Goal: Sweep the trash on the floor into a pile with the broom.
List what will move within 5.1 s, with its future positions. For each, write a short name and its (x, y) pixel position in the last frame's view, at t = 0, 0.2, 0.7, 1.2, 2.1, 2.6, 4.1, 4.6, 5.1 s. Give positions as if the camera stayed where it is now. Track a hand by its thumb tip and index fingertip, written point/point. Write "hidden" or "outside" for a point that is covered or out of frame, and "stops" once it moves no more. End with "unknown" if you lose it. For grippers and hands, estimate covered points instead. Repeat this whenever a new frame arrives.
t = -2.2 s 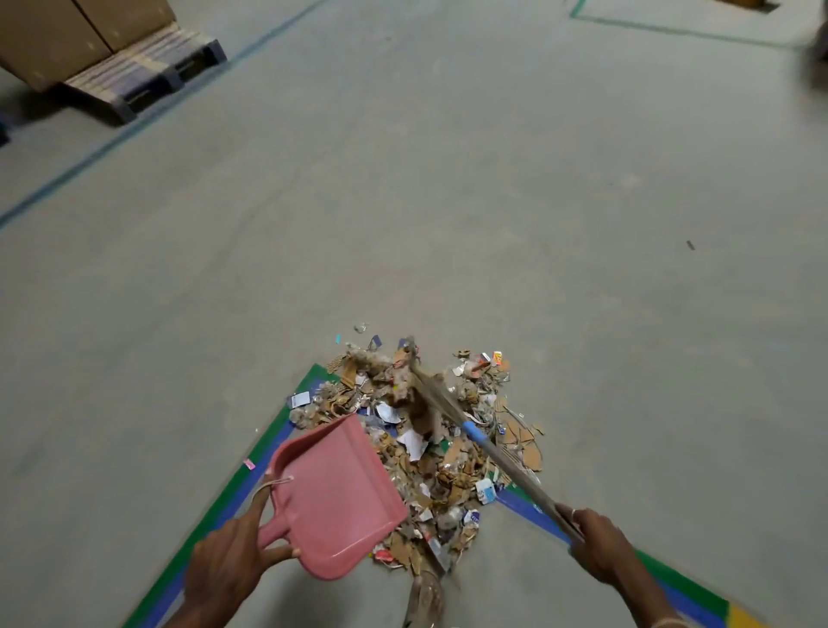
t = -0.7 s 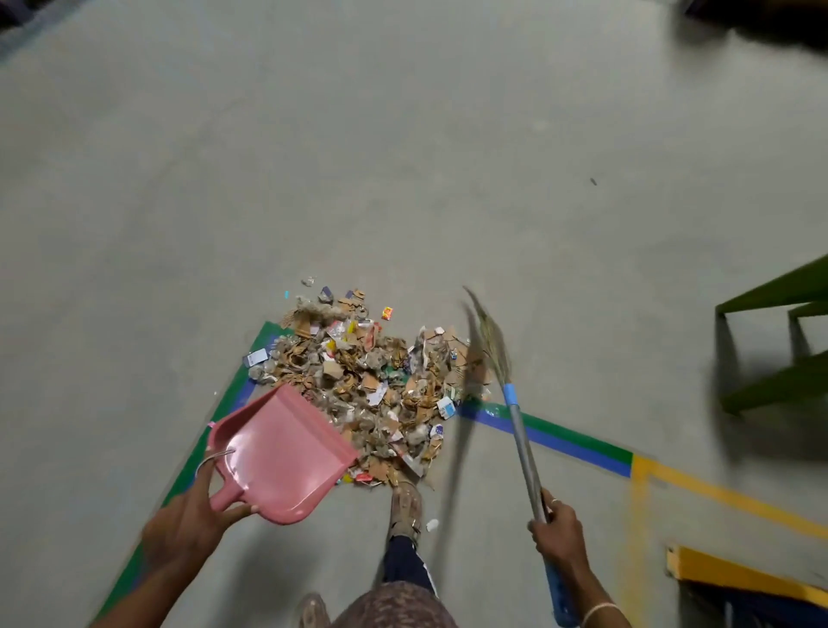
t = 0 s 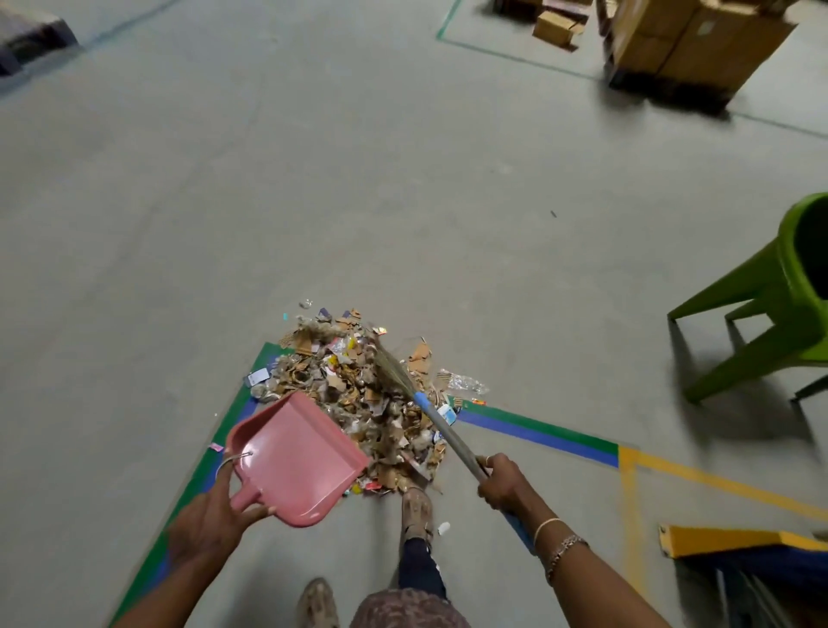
pink plastic dustpan: (295, 460) (277, 484) (274, 527) (288, 561) outside (222, 594) (191, 598) (218, 600) (312, 593)
grass broom with blue and steel handle: (423, 403) (433, 417) (487, 464) (464, 471) (417, 624) (508, 504) (399, 482) (419, 458) (461, 447)
pile of cardboard and paper scraps: (366, 398) (346, 414) (354, 413) (356, 429) (298, 491) (323, 447) (303, 450) (349, 405) (349, 405)
left hand: (279, 501)/(230, 462) (256, 532)/(209, 482) (255, 581)/(204, 531) (272, 625)/(213, 568) outside outside/(147, 589) outside/(119, 580) outside/(136, 609) outside/(241, 611)
right hand: (486, 491)/(479, 466) (486, 552)/(483, 515) (515, 553)/(515, 545) (512, 627)/(508, 583) outside outside/(527, 620) outside/(476, 589) (441, 557)/(450, 541) (497, 501)/(505, 507)

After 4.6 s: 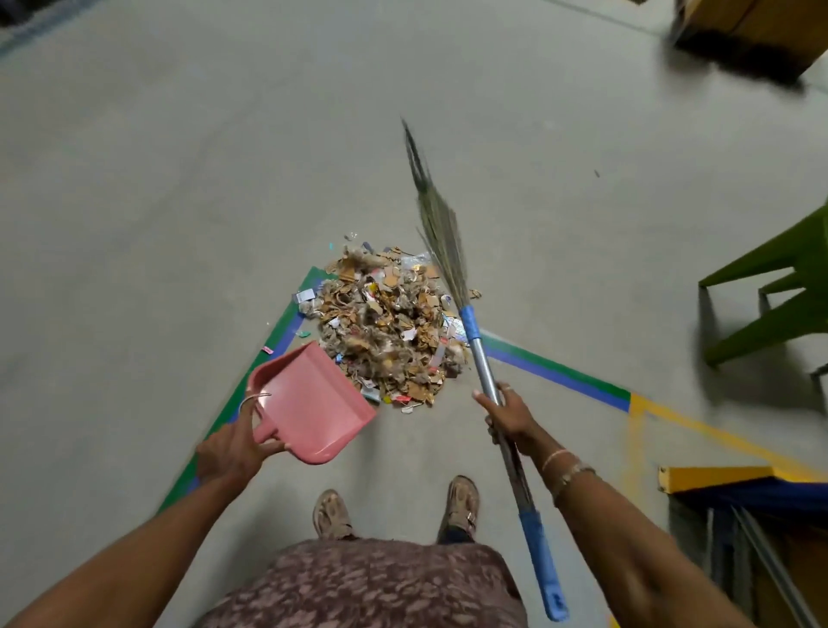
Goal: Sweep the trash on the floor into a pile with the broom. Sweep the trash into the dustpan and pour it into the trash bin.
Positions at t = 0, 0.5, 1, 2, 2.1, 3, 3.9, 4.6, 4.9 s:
pink plastic dustpan: (309, 403) (378, 412) (390, 424) (389, 406) (390, 403) (383, 410) (382, 414) (347, 390) (300, 408)
grass broom with blue and steel handle: (470, 324) (501, 331) (533, 361) (476, 436) (478, 441) (450, 442) (466, 436) (462, 414) (442, 418)
small bunch of cardboard and paper scraps: hidden hidden hidden (399, 381) (397, 380) (384, 385) (381, 395) (338, 366) (287, 385)
left hand: (292, 440)/(251, 398) (375, 449)/(326, 413) (388, 449)/(342, 427) (385, 424)/(360, 412) (387, 419)/(361, 407) (384, 423)/(357, 410) (385, 426)/(354, 422) (349, 415)/(311, 410) (308, 441)/(256, 439)
right hand: (481, 397)/(489, 390) (527, 374)/(533, 381) (552, 392)/(559, 397) (490, 467)/(486, 449) (494, 474)/(491, 453) (473, 465)/(463, 449) (489, 463)/(478, 442) (481, 443)/(476, 423) (463, 437)/(463, 436)

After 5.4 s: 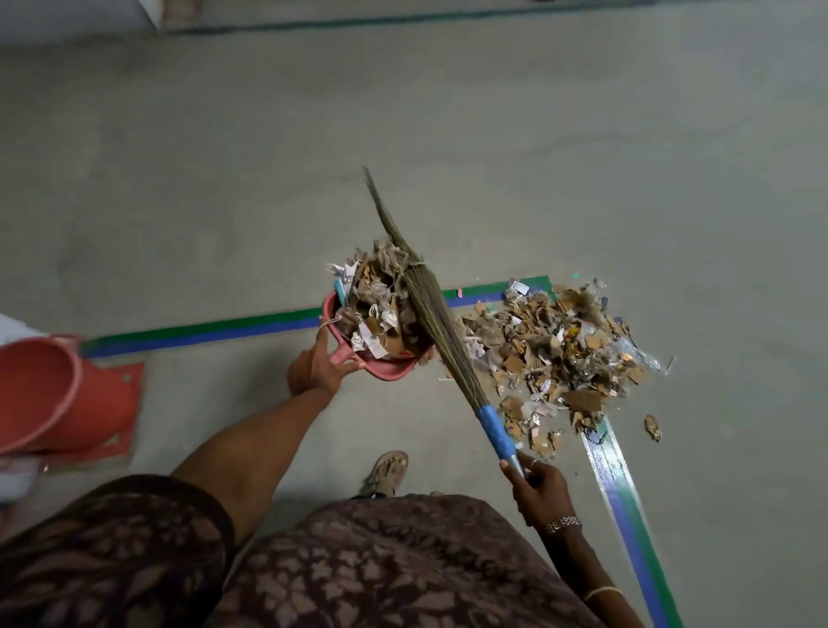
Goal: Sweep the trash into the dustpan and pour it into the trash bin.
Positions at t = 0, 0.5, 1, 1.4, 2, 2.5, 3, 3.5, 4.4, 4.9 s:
pink plastic dustpan: (379, 329) (251, 391) (77, 454) outside outside outside outside outside outside outside
grass broom with blue and steel handle: (495, 431) (417, 436) (269, 452) (113, 480) outside outside outside outside outside outside
small bunch of cardboard and paper scraps: (382, 302) (246, 359) (67, 420) outside outside outside outside outside outside outside
left hand: (368, 361)/(325, 327) (252, 435)/(193, 418) (75, 504)/(7, 502) outside outside outside outside outside outside outside
right hand: (505, 466)/(507, 463) (438, 462)/(436, 448) (294, 477)/(297, 462) (137, 503)/(142, 486) (10, 457)/(23, 443) outside outside outside outside outside

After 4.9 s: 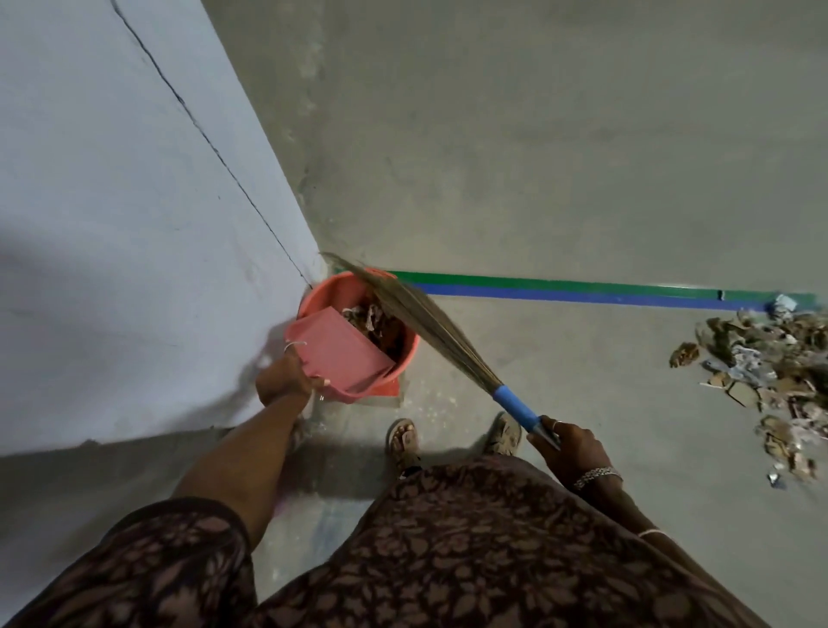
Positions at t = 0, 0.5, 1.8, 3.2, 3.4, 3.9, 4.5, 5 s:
pink plastic dustpan: (338, 352) (352, 344) (753, 376) (798, 335) (794, 356) outside outside outside
grass broom with blue and steel handle: (515, 408) (528, 417) (808, 545) (824, 416) (825, 432) outside outside outside
pile of cardboard and paper scraps: (770, 375) (770, 375) (770, 375) (770, 375) outside outside outside outside
left hand: (332, 379)/(301, 349) (342, 375)/(310, 342) (724, 393)/(709, 334) (794, 343)/(760, 303) (789, 361)/(759, 326) outside/(816, 340) outside/(818, 346) outside/(822, 349)
right hand: (532, 436)/(536, 431) (547, 443)/(546, 440) (782, 573)/(782, 575) outside/(826, 432) (822, 442)/(810, 450) outside outside outside

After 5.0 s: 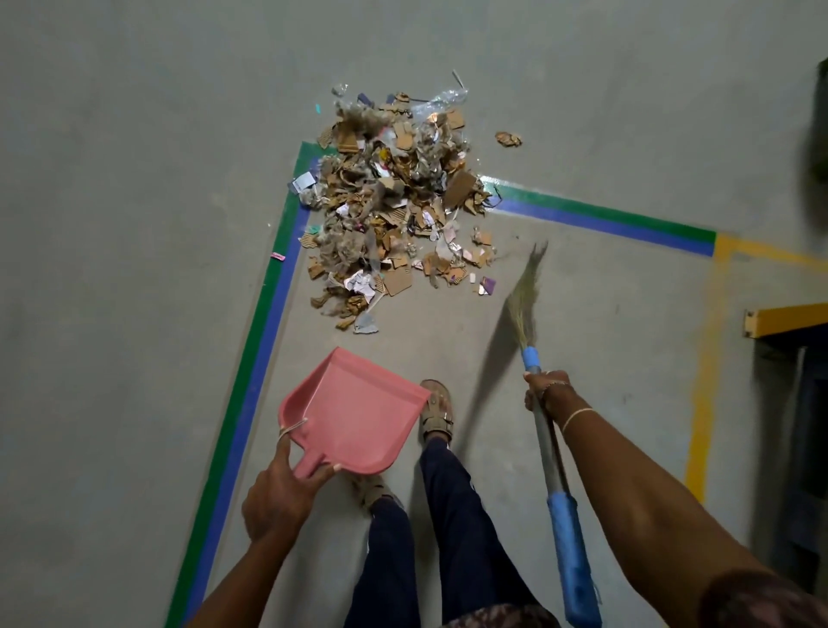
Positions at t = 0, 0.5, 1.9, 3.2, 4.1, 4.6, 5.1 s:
pink plastic dustpan: (352, 412) (365, 374) (277, 395) (193, 415) (168, 372) (167, 376) (203, 350)
grass broom with blue and steel handle: (530, 359) (540, 305) (464, 365) (355, 373) (324, 321) (316, 272) (339, 324)
pile of cardboard and paper scraps: (391, 201) (394, 188) (345, 193) (311, 195) (275, 164) (326, 163) (327, 168)
left hand: (337, 463)/(283, 434) (351, 415)/(302, 391) (260, 439)/(218, 409) (173, 459)/(134, 435) (145, 413)/(107, 394) (155, 419)/(106, 413) (181, 394)/(138, 372)
right hand: (527, 380)/(534, 385) (545, 338)/(546, 328) (459, 393)/(459, 400) (368, 388)/(377, 393) (329, 365)/(338, 345) (316, 295)/(330, 292) (353, 350)/(359, 336)

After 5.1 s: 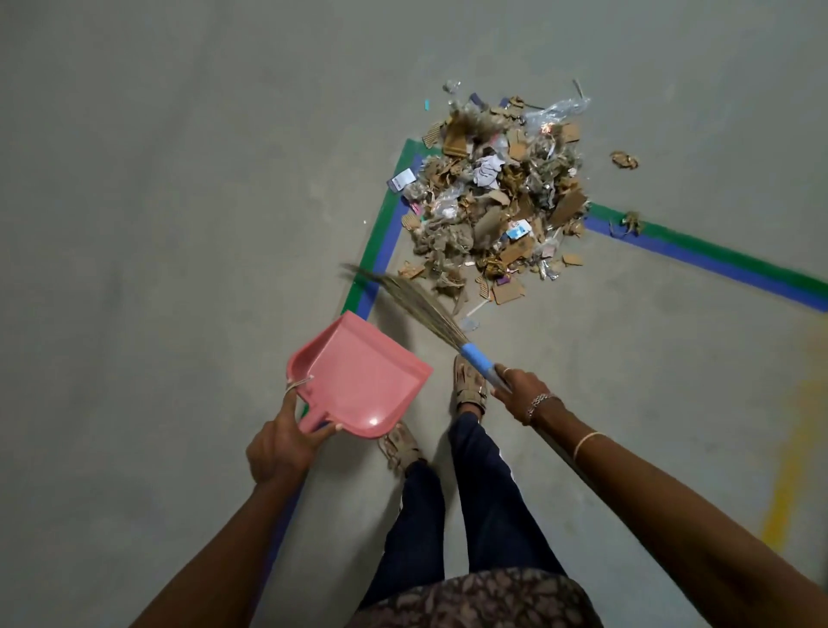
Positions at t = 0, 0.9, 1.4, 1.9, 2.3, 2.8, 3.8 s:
pink plastic dustpan: (357, 375) (366, 447) (425, 403) (508, 328) (562, 274) (572, 224) (629, 123)
grass broom with blue and steel handle: (477, 359) (536, 435) (615, 399) (675, 351) (734, 314) (706, 239) (789, 104)
pile of cardboard and paper scraps: (492, 197) (501, 216) (531, 201) (553, 188) (578, 151) (568, 135) (606, 80)
left hand: (341, 422)/(294, 390) (347, 496)/(297, 447) (405, 447)/(358, 397) (491, 360)/(441, 310) (547, 309)/(493, 264) (563, 250)/(509, 215) (648, 147)/(579, 142)
right hand: (494, 389)/(496, 373) (537, 463)/(545, 454) (615, 444)/(622, 430) (664, 372)/(669, 377) (730, 357)/(734, 347) (706, 265)/(707, 266) outside/(817, 116)

